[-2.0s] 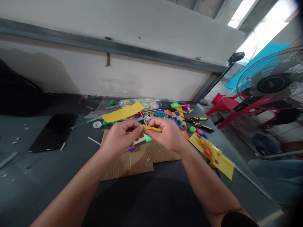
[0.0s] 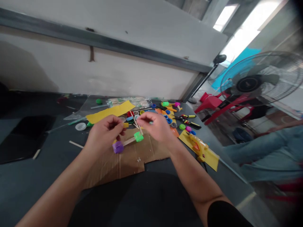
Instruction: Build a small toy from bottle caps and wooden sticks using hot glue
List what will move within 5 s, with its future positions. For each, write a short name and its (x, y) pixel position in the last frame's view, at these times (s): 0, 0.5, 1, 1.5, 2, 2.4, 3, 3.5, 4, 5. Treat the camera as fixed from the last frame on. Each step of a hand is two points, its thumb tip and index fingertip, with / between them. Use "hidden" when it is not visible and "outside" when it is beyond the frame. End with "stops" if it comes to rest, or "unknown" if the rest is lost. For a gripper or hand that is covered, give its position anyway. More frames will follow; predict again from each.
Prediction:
yellow and black snips: (186, 119) (186, 119) (194, 112) (158, 144) (157, 146) (167, 140) (145, 177) (142, 173) (141, 170) (142, 170)
small yellow piece: (126, 125) (119, 126) (117, 125) (138, 141) (147, 150) (152, 141) (130, 136) (133, 137) stops
left hand: (126, 124)/(123, 125) (119, 126)/(116, 127) (118, 124)/(115, 126) (135, 137)/(132, 127) (145, 147)/(145, 140) (152, 143)/(150, 149) (133, 135)/(128, 139) (135, 138)/(131, 140) stops
right hand: (139, 120)/(139, 122) (194, 125)/(189, 114) (196, 121)/(193, 112) (147, 150)/(151, 139) (147, 151)/(150, 143) (153, 144)/(156, 137) (135, 181)/(138, 177) (131, 172)/(136, 174) (132, 168)/(137, 175) (134, 169)/(139, 175)

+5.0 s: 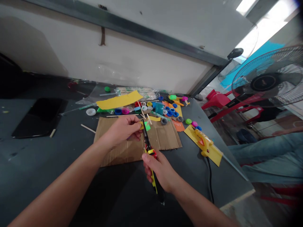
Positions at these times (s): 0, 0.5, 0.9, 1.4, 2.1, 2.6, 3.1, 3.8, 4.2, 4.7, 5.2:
yellow and black snips: (150, 155) (171, 145) (167, 142) (170, 142) (175, 139) (153, 155) (151, 155) (150, 154) (151, 155) (151, 155) (160, 151)
small yellow piece: (142, 125) (150, 136) (155, 149) (155, 150) (161, 137) (139, 119) (143, 123) (142, 123) (142, 124) (143, 124) (126, 114)
left hand: (143, 126)/(140, 128) (149, 138)/(147, 135) (153, 152)/(159, 141) (151, 150)/(157, 139) (161, 139)/(158, 141) (142, 122)/(135, 125) (146, 126)/(140, 128) (146, 127)/(140, 128) (145, 127)/(139, 128) (146, 127)/(139, 127) (129, 119)/(126, 122)
right hand: (142, 154)/(146, 160) (161, 154)/(162, 142) (157, 149)/(160, 138) (160, 149)/(161, 137) (162, 139)/(166, 135) (143, 159)/(147, 153) (141, 156)/(142, 154) (141, 156)/(143, 156) (140, 157)/(145, 157) (140, 157)/(145, 157) (150, 153)/(152, 150)

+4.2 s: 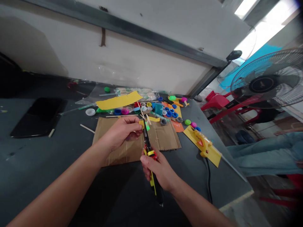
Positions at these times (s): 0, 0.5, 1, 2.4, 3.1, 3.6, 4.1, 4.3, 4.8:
yellow and black snips: (150, 155) (150, 156) (159, 151) (175, 144) (172, 145) (161, 136) (159, 134) (160, 134) (151, 143)
small yellow piece: (142, 124) (142, 124) (126, 115) hidden hidden hidden hidden hidden hidden
small yellow piece: hidden hidden hidden hidden hidden (137, 118) (145, 122) (146, 123) (138, 115)
left hand: (145, 127)/(138, 128) (145, 127)/(138, 127) (128, 119)/(125, 122) (118, 128)/(119, 129) (119, 126)/(119, 127) (139, 120)/(134, 119) (147, 123)/(142, 124) (148, 125)/(144, 128) (140, 117)/(135, 123)
right hand: (139, 157)/(144, 157) (139, 157)/(144, 157) (149, 153)/(151, 150) (167, 144)/(168, 142) (165, 145)/(166, 143) (155, 142)/(151, 132) (153, 144)/(149, 128) (154, 143)/(150, 128) (142, 148)/(144, 143)

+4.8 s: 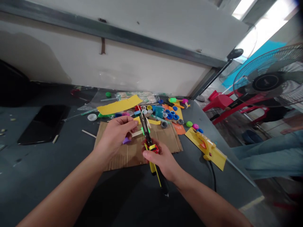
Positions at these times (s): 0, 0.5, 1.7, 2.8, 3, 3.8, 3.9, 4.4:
yellow and black snips: (151, 148) (149, 150) (149, 151) (176, 128) (180, 131) (170, 124) (181, 131) (181, 131)
small yellow piece: (137, 119) (137, 121) (137, 122) (129, 118) (124, 116) (132, 122) (136, 125) (140, 126)
left hand: (140, 122)/(134, 127) (139, 123)/(134, 129) (140, 124)/(133, 129) (132, 119)/(128, 124) (127, 116)/(124, 122) (135, 123)/(130, 128) (137, 126)/(133, 131) (138, 129)/(137, 132)
right hand: (142, 153)/(144, 147) (140, 154)/(142, 150) (139, 153)/(143, 152) (167, 128)/(167, 125) (170, 123)/(174, 125) (166, 121)/(172, 119) (166, 119)/(167, 114) (142, 124)/(141, 126)

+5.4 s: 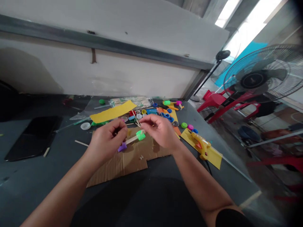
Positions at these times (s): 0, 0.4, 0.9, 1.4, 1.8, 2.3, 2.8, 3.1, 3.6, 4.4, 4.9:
small yellow piece: (138, 128) (139, 127) (141, 123) (143, 121) (143, 120) (142, 121) (142, 124) stops
left hand: (128, 129)/(127, 135) (135, 129)/(133, 129) (130, 126)/(130, 125) (136, 117)/(135, 118) (141, 119)/(140, 122) (140, 120)/(138, 124) (140, 123)/(139, 127) (142, 124)/(141, 128) (143, 126)/(141, 127) (142, 127)/(143, 124) (144, 127)/(142, 125)
right hand: (140, 125)/(138, 124) (143, 124)/(142, 125) (149, 117)/(148, 118) (145, 119)/(145, 118) (144, 119)/(145, 119) (143, 120)/(144, 121) (143, 122)/(147, 125) (142, 123)/(146, 126) (141, 124)/(145, 127) (141, 126)/(145, 127) (143, 124)/(144, 128)

